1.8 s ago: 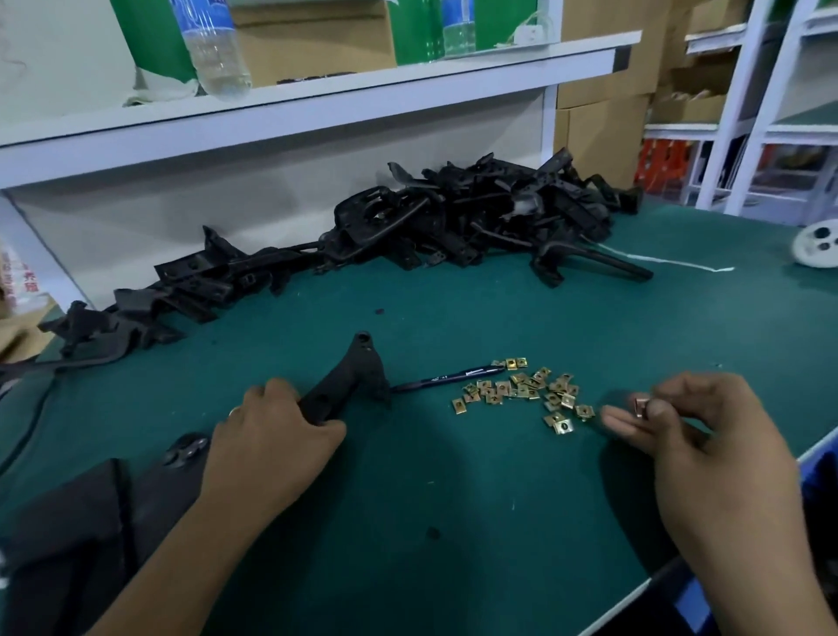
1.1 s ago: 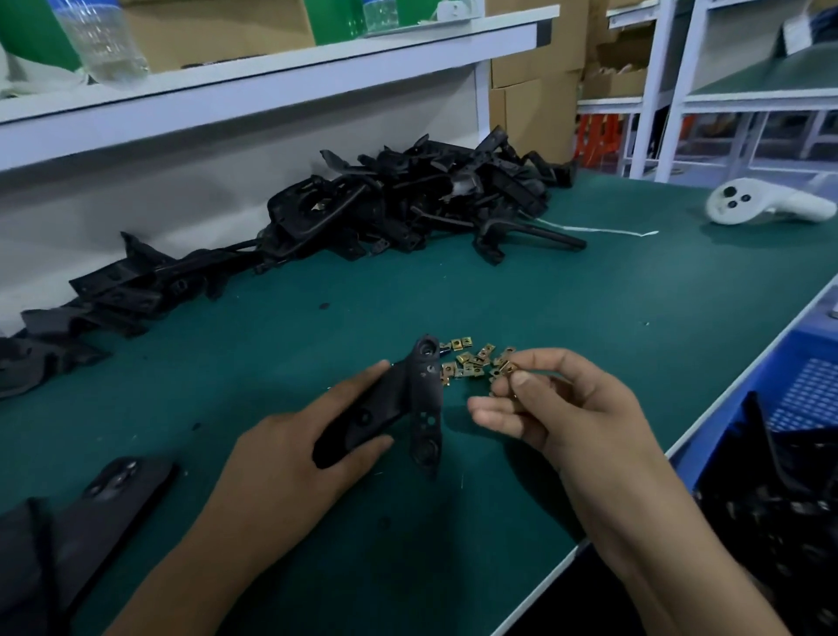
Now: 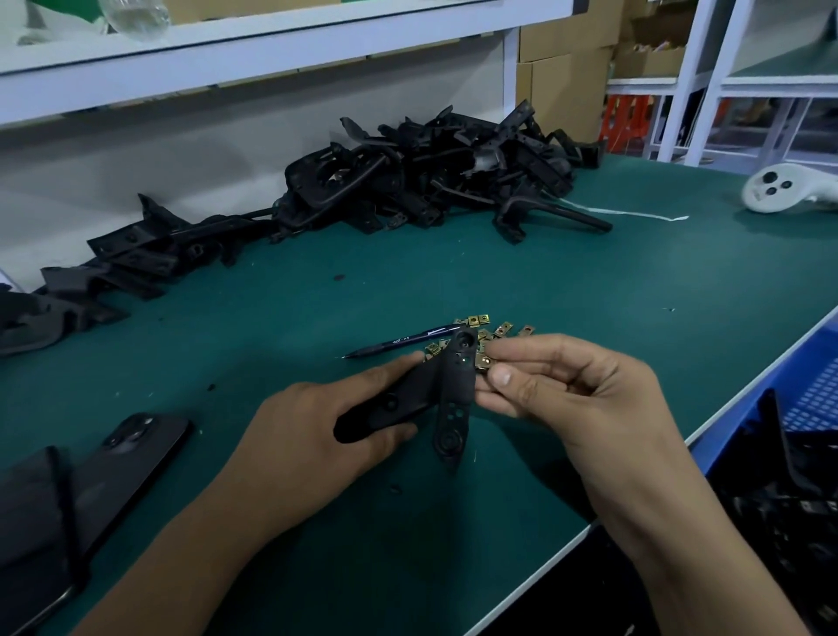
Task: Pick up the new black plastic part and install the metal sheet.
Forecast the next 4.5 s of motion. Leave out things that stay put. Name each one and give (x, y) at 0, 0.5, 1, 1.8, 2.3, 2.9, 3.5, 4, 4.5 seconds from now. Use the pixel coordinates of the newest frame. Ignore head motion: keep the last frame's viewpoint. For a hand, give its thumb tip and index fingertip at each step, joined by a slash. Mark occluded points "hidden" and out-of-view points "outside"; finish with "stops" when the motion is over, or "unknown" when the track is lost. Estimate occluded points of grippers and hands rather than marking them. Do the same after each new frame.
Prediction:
black plastic bracket: (426, 389) (429, 404) (437, 419) (410, 378) (411, 371) (409, 372) (409, 370) (399, 359) (402, 364)
small brass metal clip: (483, 365) (488, 379) (497, 400) (445, 348) (447, 346) (446, 344) (444, 341) (432, 324) (437, 331)
small brass metal clip: hidden hidden hidden hidden (510, 386) (511, 389) (460, 380) (446, 383) (445, 382)
left hand: (415, 440)/(424, 352) (417, 454)/(433, 364) (422, 463)/(439, 377) (400, 426)/(404, 345) (402, 421)/(404, 340) (399, 420)/(402, 340) (397, 418)/(399, 338) (391, 407)/(387, 328) (393, 412)/(391, 332)
right hand: (501, 381)/(491, 362) (508, 388)/(492, 353) (507, 405)/(469, 349) (530, 368)/(529, 362) (519, 384)/(524, 372) (519, 389)/(525, 386) (462, 391)/(469, 369) (460, 389)/(457, 368) (456, 394)/(459, 371)

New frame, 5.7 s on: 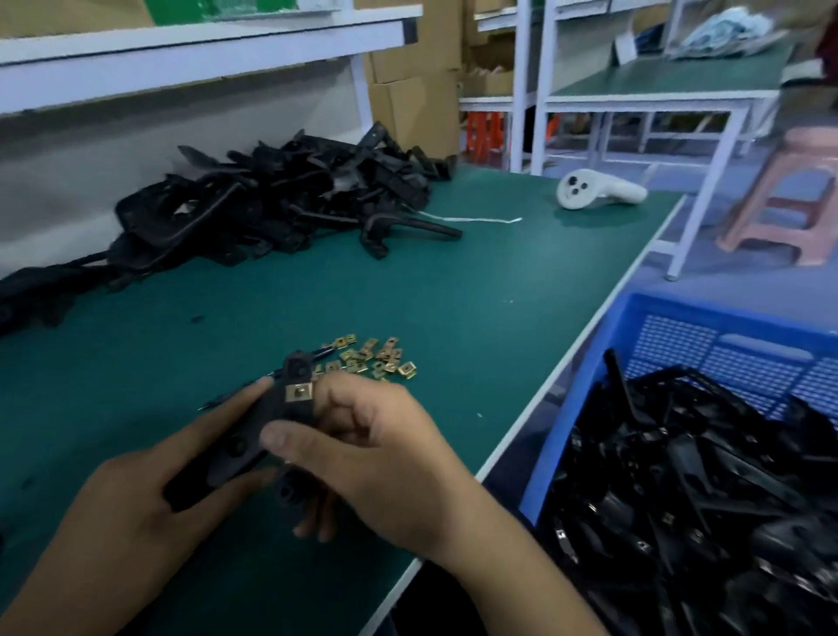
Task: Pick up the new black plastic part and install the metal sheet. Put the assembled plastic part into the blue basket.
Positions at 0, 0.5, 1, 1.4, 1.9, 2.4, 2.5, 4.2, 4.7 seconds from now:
small brass metal clip: hidden hidden hidden hidden hidden hidden hidden (415, 375) (392, 385)
bunch of black plastic parts: outside outside outside outside outside hidden hidden (80, 278) (80, 278)

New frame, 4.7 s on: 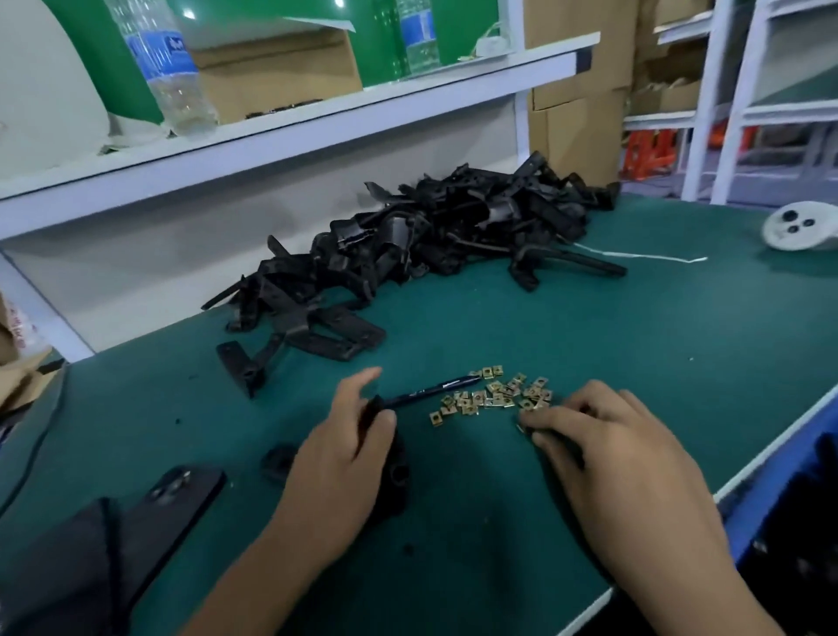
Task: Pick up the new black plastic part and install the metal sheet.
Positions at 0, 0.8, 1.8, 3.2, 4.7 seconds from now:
black plastic bracket: (382, 466) (382, 466) (396, 466) (405, 472) (427, 469)
small brass metal clip: (526, 422) hidden (477, 427) stops
left hand: (387, 402)/(387, 364) (438, 540)/(394, 377) (453, 570)/(419, 405) (461, 583)/(425, 378) (465, 569)/(440, 426)
right hand: (538, 444)/(525, 427) (517, 462)/(513, 454) (440, 454)/(435, 444) (440, 431)/(447, 479) (570, 410)/(570, 422)

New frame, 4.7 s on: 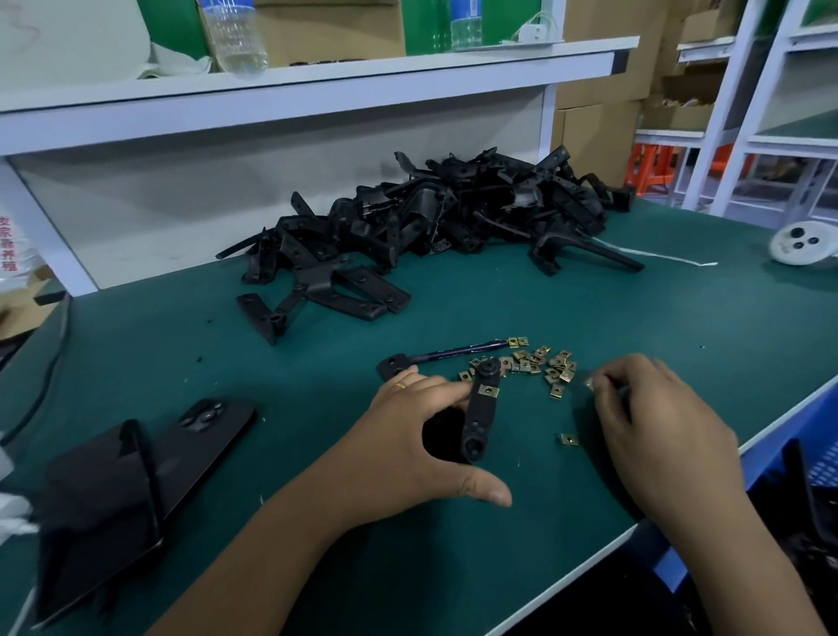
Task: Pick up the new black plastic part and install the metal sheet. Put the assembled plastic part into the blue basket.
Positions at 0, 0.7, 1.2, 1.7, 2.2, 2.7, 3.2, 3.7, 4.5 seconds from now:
black plastic bracket: (469, 414) (445, 385) (456, 375) (459, 374) (475, 382) (508, 391) (609, 314) hidden hidden
small brass metal clip: (488, 391) (462, 358) (471, 349) (472, 347) (493, 355) (527, 365) (654, 340) hidden hidden
small brass metal clip: (591, 383) (519, 379) (483, 394) (485, 399) (497, 409) (509, 417) hidden hidden hidden
left hand: (508, 499)/(477, 380) (497, 461)/(463, 365) (506, 449)/(464, 335) (508, 450)/(463, 330) (527, 471)/(492, 331) (551, 494)/(523, 339) (490, 415)/(431, 298) (457, 374)/(420, 334) (324, 339)/(282, 289)
right hand: (601, 375)/(599, 387) (531, 386)/(522, 383) (500, 397)/(494, 394) (504, 404)/(496, 400) (503, 420)/(506, 411) (519, 427)/(518, 417) (621, 344)/(625, 366) (685, 371)/(688, 372) (557, 448)/(568, 430)

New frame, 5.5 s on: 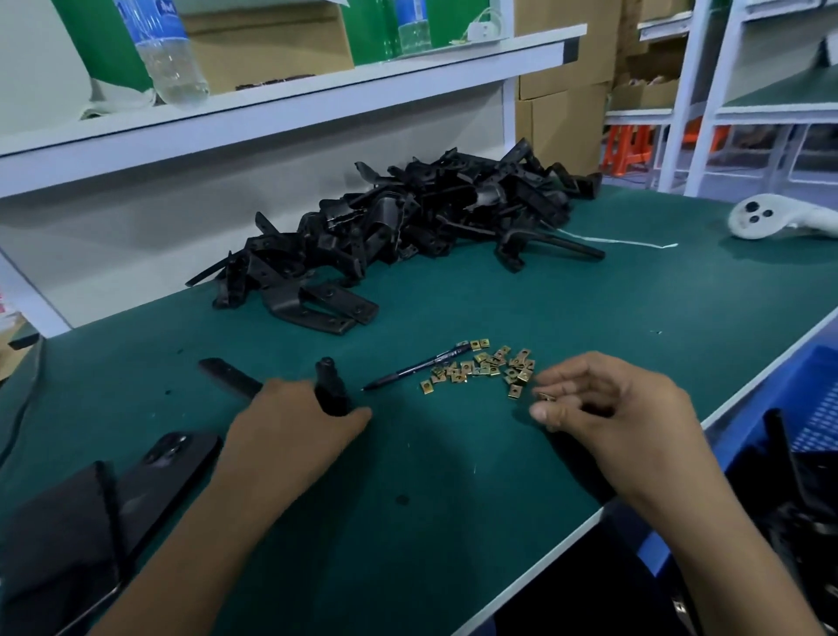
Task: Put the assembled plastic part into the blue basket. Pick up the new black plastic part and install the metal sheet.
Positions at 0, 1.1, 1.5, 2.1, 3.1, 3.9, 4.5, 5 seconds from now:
black plastic bracket: (314, 391) (443, 413) (437, 412) (420, 421) (416, 414) (419, 402) stops
small brass metal clip: (543, 400) (458, 397) (445, 391) (430, 396) (426, 391) (423, 380) stops
small brass metal clip: hidden hidden hidden hidden (529, 374) (470, 409) (452, 416) (448, 426)
dark blue pen: (419, 367) (419, 367) (419, 367) (419, 367) (416, 376) (444, 376) stops
left hand: (365, 399)/(324, 424) (475, 489)/(443, 402) (481, 488)/(443, 402) (463, 506)/(436, 412) (447, 471)/(429, 416) (451, 470)/(420, 400) (453, 466)/(421, 392) (454, 474)/(426, 399)
right hand: (528, 413)/(538, 385) (472, 385)/(467, 419) (474, 368)/(468, 410) (526, 404)/(512, 400) (542, 370)/(541, 382) (471, 418)/(481, 415) (460, 426)/(465, 417) (456, 435)/(458, 427)

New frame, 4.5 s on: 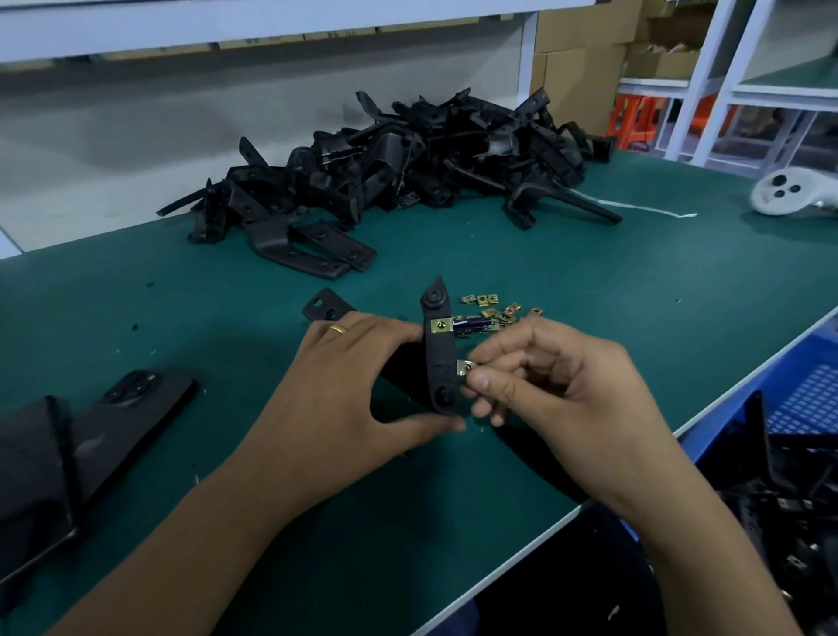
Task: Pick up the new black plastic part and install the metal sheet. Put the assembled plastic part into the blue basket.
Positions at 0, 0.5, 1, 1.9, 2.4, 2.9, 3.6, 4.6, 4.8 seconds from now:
black plastic bracket: (428, 354) (429, 356) (452, 362) (469, 365) outside hidden hidden hidden hidden
black plastic bracket: (279, 247) (279, 247) (279, 247) (279, 247) (279, 247) (279, 247) (267, 237) (366, 323) (367, 322)
small brass metal clip: (443, 324) (442, 329) (469, 335) hidden hidden hidden hidden hidden hidden
small brass metal clip: (466, 368) (462, 379) (484, 391) (478, 395) hidden hidden hidden hidden hidden
small brass metal clip: hidden hidden hidden hidden hidden hidden (554, 338) (543, 322) (529, 330)
left hand: (466, 421)/(431, 340) (467, 430)/(435, 348) (494, 449)/(466, 355) (488, 440)/(480, 336) unknown
right hand: (474, 379)/(480, 370) (471, 388)/(473, 380) (495, 388)/(492, 386) (475, 346)/(494, 375) (776, 326)/(774, 335) (588, 343)/(602, 345) (550, 353)/(563, 334) (536, 336)/(546, 321) (519, 349)/(529, 326)

